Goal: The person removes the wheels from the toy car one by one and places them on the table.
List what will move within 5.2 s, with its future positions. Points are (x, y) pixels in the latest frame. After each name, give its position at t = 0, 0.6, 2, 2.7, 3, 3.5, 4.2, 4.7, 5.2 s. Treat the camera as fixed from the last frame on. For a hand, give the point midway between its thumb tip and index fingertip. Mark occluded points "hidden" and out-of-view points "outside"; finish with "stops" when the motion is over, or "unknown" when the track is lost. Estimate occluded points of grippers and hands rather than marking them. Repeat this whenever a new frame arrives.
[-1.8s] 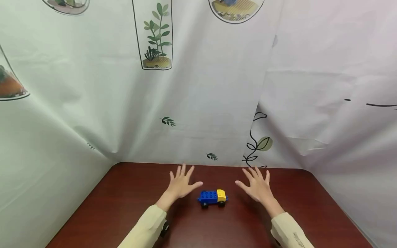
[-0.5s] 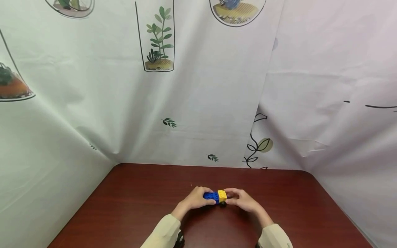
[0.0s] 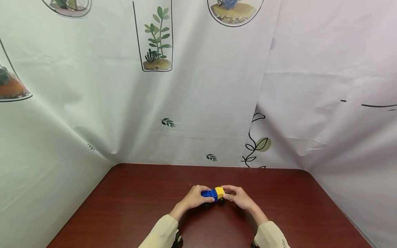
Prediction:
blue and yellow toy car: (213, 195) (213, 193) (208, 184) (207, 183) stops
black toy wheel: (221, 200) (222, 194) (218, 181) stops
left hand: (211, 199) (209, 197) (206, 189) (204, 188) stops
right hand: (220, 194) (218, 187) (214, 183) (213, 183) (212, 183) (213, 182) stops

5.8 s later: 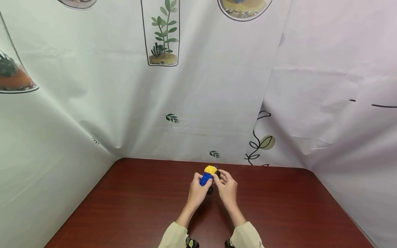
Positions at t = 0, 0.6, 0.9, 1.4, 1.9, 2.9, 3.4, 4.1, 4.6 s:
black toy wheel: (218, 174) (217, 172) (217, 173) (217, 173) (218, 173) (220, 174) (209, 199) (209, 199) (241, 207)
right hand: (214, 174) (213, 174) (214, 175) (214, 176) (214, 176) (215, 176) (223, 178) (237, 184) (237, 202)

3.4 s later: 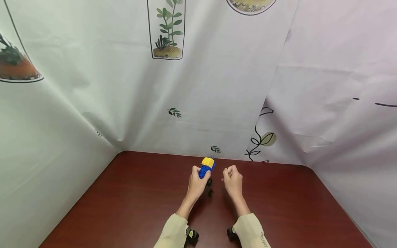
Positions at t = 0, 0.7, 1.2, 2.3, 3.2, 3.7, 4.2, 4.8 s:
black toy wheel: (211, 194) (211, 194) (242, 201) (248, 194) (264, 191) stops
right hand: (225, 173) (238, 180) (238, 197) (245, 196) (262, 194) (265, 190) (239, 180) (204, 182)

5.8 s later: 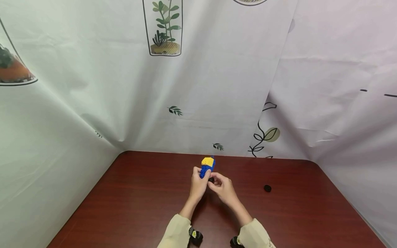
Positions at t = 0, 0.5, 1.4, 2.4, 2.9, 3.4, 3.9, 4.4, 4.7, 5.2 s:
blue and yellow toy car: (207, 168) (208, 168) (209, 170) (209, 169) (210, 170) (211, 170) (211, 170) (210, 170) (211, 171) (215, 173)
black toy wheel: (212, 180) (219, 181) (222, 182) (256, 179) (259, 184) (260, 187) (260, 189) stops
left hand: (204, 173) (205, 172) (206, 173) (206, 173) (207, 173) (208, 173) (208, 174) (208, 173) (208, 174) (213, 176)
right hand: (205, 182) (207, 183) (211, 181) (251, 178) (259, 182) (259, 188) (262, 190) (264, 189) (262, 186) (236, 180)

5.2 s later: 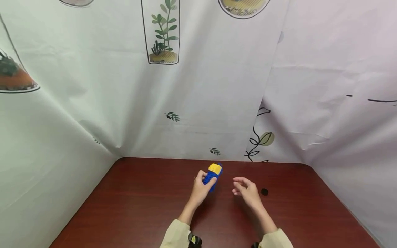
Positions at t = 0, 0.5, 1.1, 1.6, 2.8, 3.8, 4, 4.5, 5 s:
blue and yellow toy car: (212, 176) (219, 184) (218, 180) (212, 179) (204, 185) (211, 191) (212, 192) (208, 189) (208, 188)
black toy wheel: hidden hidden hidden (209, 170) (208, 175) (219, 182) (221, 182) (228, 187) (226, 185)
black toy wheel: hidden hidden (226, 173) (224, 178) (210, 192) (214, 202) (216, 202) (213, 197) (213, 196)
left hand: (210, 179) (219, 187) (214, 180) (201, 176) (201, 172) (215, 178) (216, 179) (212, 176) (211, 176)
right hand: (233, 183) (228, 175) (227, 177) (220, 182) (210, 187) (215, 184) (216, 185) stops

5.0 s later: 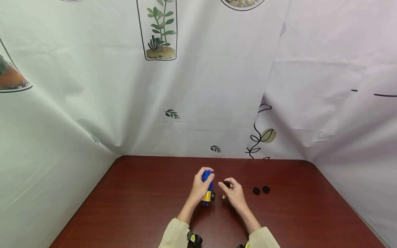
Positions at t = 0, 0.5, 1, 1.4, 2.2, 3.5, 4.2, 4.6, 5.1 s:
black toy wheel: (226, 184) (227, 185) (233, 183) (237, 183) (247, 186) (247, 190) hidden hidden (247, 190)
left hand: (212, 174) (211, 174) (210, 173) (212, 174) (212, 176) (207, 171) (205, 170) (204, 168) (202, 168)
right hand: (218, 186) (218, 185) (225, 182) (231, 184) (243, 188) (245, 192) (237, 182) (220, 186) (207, 191)

